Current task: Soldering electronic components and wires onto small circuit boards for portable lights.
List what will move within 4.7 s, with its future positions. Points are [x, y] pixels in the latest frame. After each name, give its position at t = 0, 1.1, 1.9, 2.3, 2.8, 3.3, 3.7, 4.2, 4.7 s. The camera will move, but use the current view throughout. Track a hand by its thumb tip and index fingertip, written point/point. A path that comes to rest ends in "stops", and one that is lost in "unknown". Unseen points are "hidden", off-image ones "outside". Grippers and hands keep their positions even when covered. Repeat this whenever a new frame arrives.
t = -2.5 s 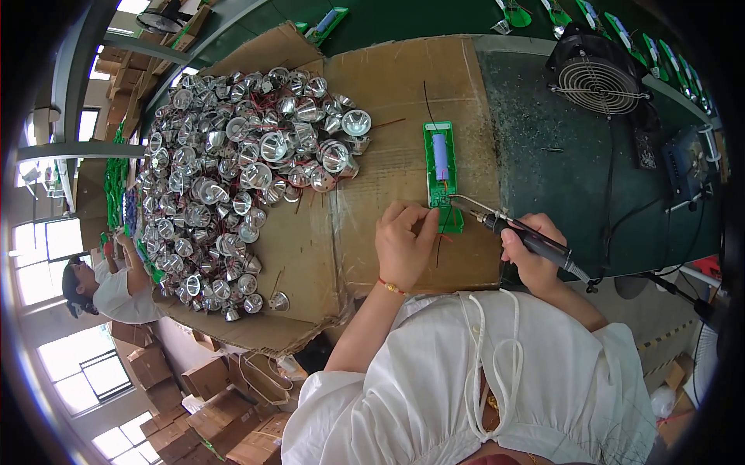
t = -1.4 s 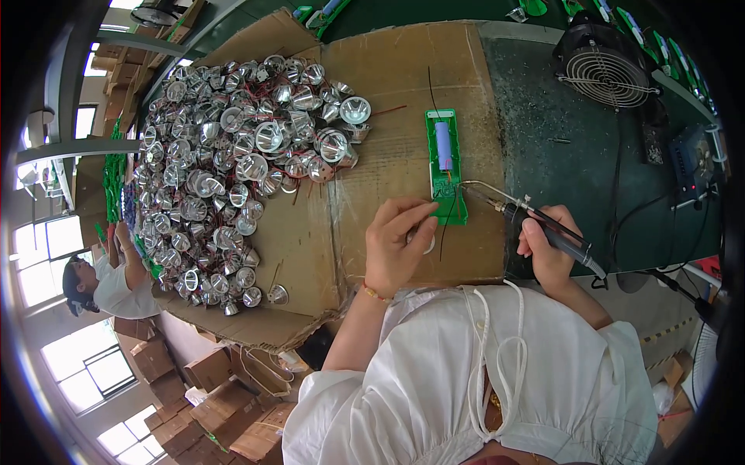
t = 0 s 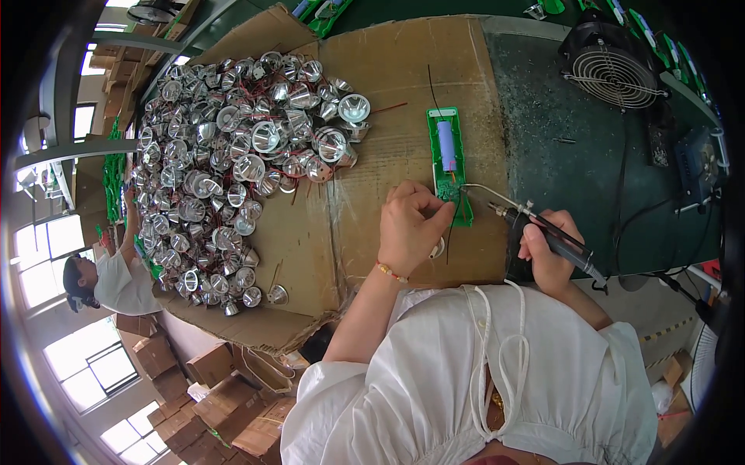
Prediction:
soldering iron: [559, 242] [560, 201] [561, 193] [565, 194] [564, 194] [556, 193] [559, 192] [570, 189] [579, 198]
green light housing with battery: [329, 13] [329, 13] [451, 140] [450, 152] stops
silver reflector cup with wires: [435, 246] outside stops
silver reflector cup with wires: hidden hidden hidden [361, 138] [357, 146] [352, 154] [356, 204] [413, 207] hidden
left hand: [443, 211]/[438, 209] outside [449, 151]/[414, 106] [383, 167]/[374, 147] [377, 151]/[366, 146] [369, 180]/[369, 161] [371, 208]/[367, 198] [410, 170]/[406, 176] [453, 167]/[452, 164]
right hand: [525, 226]/[533, 226] [536, 185]/[543, 187] [541, 178]/[545, 182] [546, 174]/[548, 180] [546, 173]/[548, 178] [538, 172]/[541, 178] [539, 173]/[543, 177] [553, 173]/[555, 177] [559, 179]/[562, 181]

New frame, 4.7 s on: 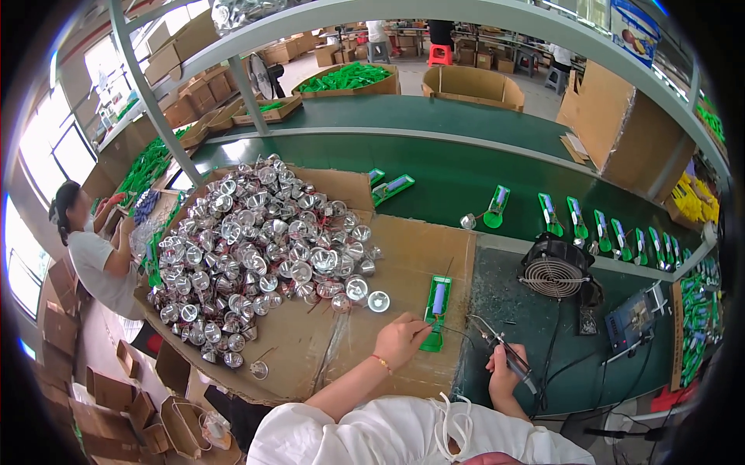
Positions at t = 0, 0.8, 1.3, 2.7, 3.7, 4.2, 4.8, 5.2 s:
soldering iron: [512, 358] [506, 370] [489, 375] [475, 373] [485, 377] [486, 379] [495, 375] [497, 370]
silver reflector cup with wires: hidden hidden [394, 352] hidden hidden [404, 343] [422, 316] [431, 300]
left hand: [428, 328]/[428, 326] [404, 350]/[400, 350] [401, 340]/[398, 338] [406, 345]/[400, 347] [413, 354]/[409, 348] [410, 354]/[407, 353] [411, 349]/[406, 348] [406, 354]/[402, 354]
right hand: [499, 345]/[502, 348] [488, 354]/[492, 356] [472, 367]/[480, 362] [455, 364]/[462, 366] [463, 369]/[470, 368] [463, 370]/[471, 370] [474, 364]/[480, 365] [478, 359]/[484, 360]

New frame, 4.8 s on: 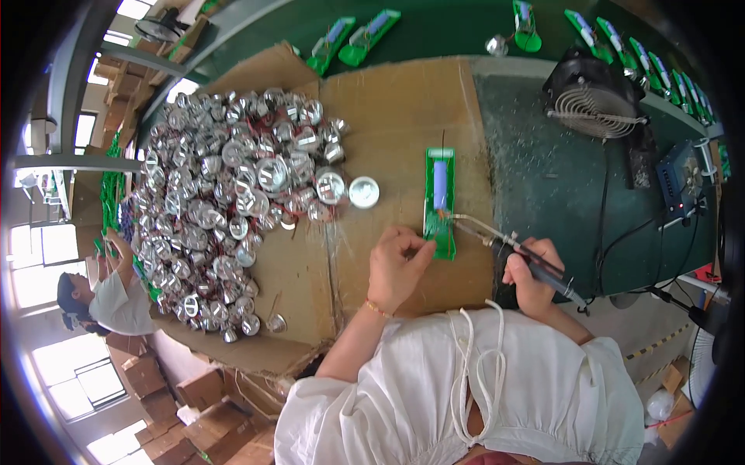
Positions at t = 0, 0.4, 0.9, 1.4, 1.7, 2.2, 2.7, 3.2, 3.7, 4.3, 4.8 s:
soldering iron: [540, 267] [541, 253] [542, 228] [530, 230] [539, 228] [545, 230] [549, 232] [552, 233] [531, 251] [527, 272] [511, 265]
green light housing with battery: [439, 202] [439, 202] [456, 93] [479, 37] stops
green light housing with battery: [369, 37] [369, 37] [369, 37] [385, 42] [418, 152] [437, 207] stops
silver reflector cup with wires: [428, 210] [437, 180] [446, 150] [446, 62] stops
silver reflector cup with wires: [363, 192] [363, 192] [363, 192] [363, 192] [363, 192] [340, 220] [386, 249] hidden hidden hidden hidden
left hand: [429, 245]/[423, 245] [426, 250]/[421, 251] [426, 124]/[425, 128] [378, 66]/[364, 72] [417, 187]/[402, 196] [383, 227]/[381, 213] [401, 242]/[379, 232] [379, 232]/[377, 233] [410, 228]/[407, 228] [418, 241]/[412, 243] [414, 242]/[409, 244]
right hand: [512, 255]/[520, 253] [516, 242]/[523, 242] [523, 215]/[530, 219] [511, 217]/[518, 219] [519, 212]/[525, 215] [527, 214]/[532, 218] [530, 217]/[536, 220] [533, 217]/[538, 219] [505, 245]/[516, 236] [498, 262]/[507, 259] [487, 257]/[497, 255]

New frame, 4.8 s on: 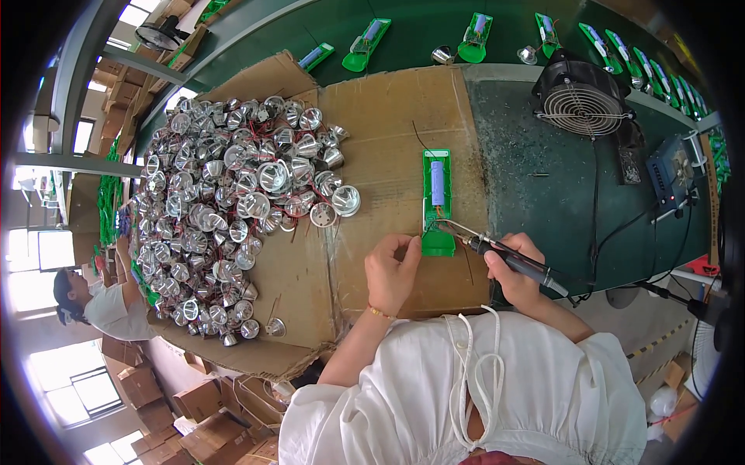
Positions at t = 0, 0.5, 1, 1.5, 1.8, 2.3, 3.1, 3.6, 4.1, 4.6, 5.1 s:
soldering iron: [514, 259] [527, 269] [530, 268] [530, 268] [527, 266] [538, 267] [549, 240] [544, 231] [542, 228] [544, 241] [544, 239]
green light housing with battery: [438, 201] [438, 201] [438, 201] [438, 201] [438, 201] [438, 201] [454, 48] [494, 19] stops
green light housing with battery: [367, 44] [367, 44] [367, 44] [367, 44] [367, 44] [367, 44] [367, 44] [407, 88] [409, 177] stops
silver reflector cup with wires: hidden hidden hidden hidden hidden hidden [450, 86] [476, 41] stops
left hand: [416, 238]/[410, 241] [416, 236]/[411, 240] [429, 242]/[425, 242] [431, 240]/[427, 240] [431, 241]/[426, 240] [430, 240]/[425, 242] [429, 78]/[419, 80] [412, 131]/[393, 102] [326, 170]/[319, 159] [383, 233]/[381, 214] [411, 219]/[399, 214]
right hand: [490, 252]/[500, 250] [501, 261]/[509, 255] [499, 258]/[508, 254] [500, 257]/[509, 253] [497, 257]/[506, 255] [513, 256]/[521, 250] [523, 225]/[532, 224] [526, 221]/[537, 212] [527, 218]/[534, 209] [525, 227]/[530, 219] [526, 224]/[530, 218]

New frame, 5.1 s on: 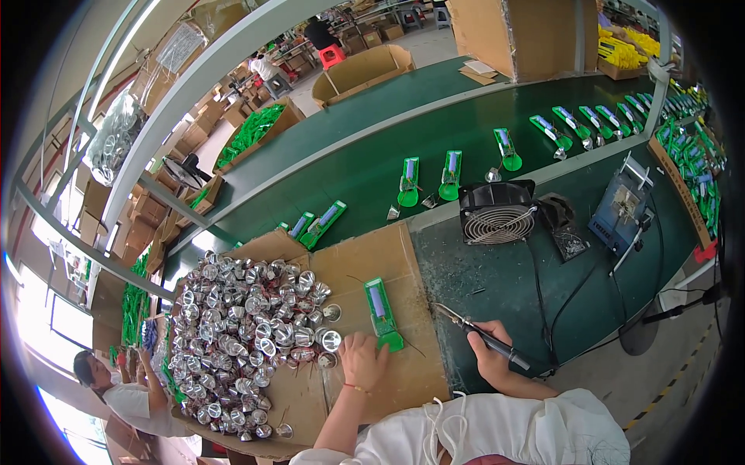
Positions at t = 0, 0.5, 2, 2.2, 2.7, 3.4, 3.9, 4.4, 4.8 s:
soldering iron: [490, 339] [487, 340] [487, 341] [485, 342] [474, 346] [475, 361] stops
green light housing with battery: [382, 314] [393, 330] stops
silver reflector cup with wires: hidden hidden [378, 387] [382, 377] stops
left hand: [386, 347]/[376, 344] [360, 358]/[355, 355] [380, 360]/[379, 365] [381, 355]/[379, 359] [388, 356]/[386, 359] [389, 355]/[386, 358] [394, 361]/[390, 364] stops
right hand: [470, 333]/[475, 327] [468, 334]/[473, 326] [467, 337]/[471, 329] [465, 338]/[469, 330] [453, 345]/[459, 334] [447, 361]/[456, 354] stops

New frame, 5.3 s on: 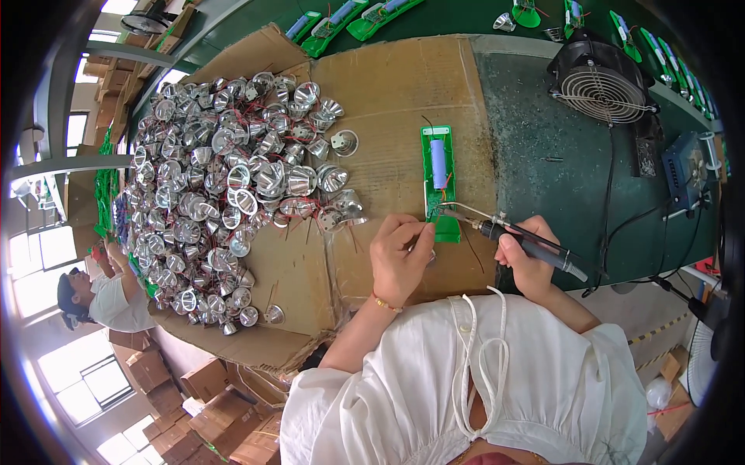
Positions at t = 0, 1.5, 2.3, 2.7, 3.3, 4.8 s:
soldering iron: [536, 244] [552, 215] [551, 211] [551, 215] hidden [534, 239]
green light housing with battery: [384, 14] [409, 6] [428, 162] stops
silver reflector cup with wires: [430, 256] [499, 65] stops
silver reflector cup with wires: hidden hidden [329, 179] [343, 191] [355, 211] hidden
left hand: [429, 226]/[428, 225] [394, 27]/[378, 26] [358, 199]/[355, 187] [367, 201]/[351, 188] [367, 206]/[353, 186] [405, 202]/[399, 201]
right hand: [505, 234]/[512, 232] [529, 198]/[535, 199] stops

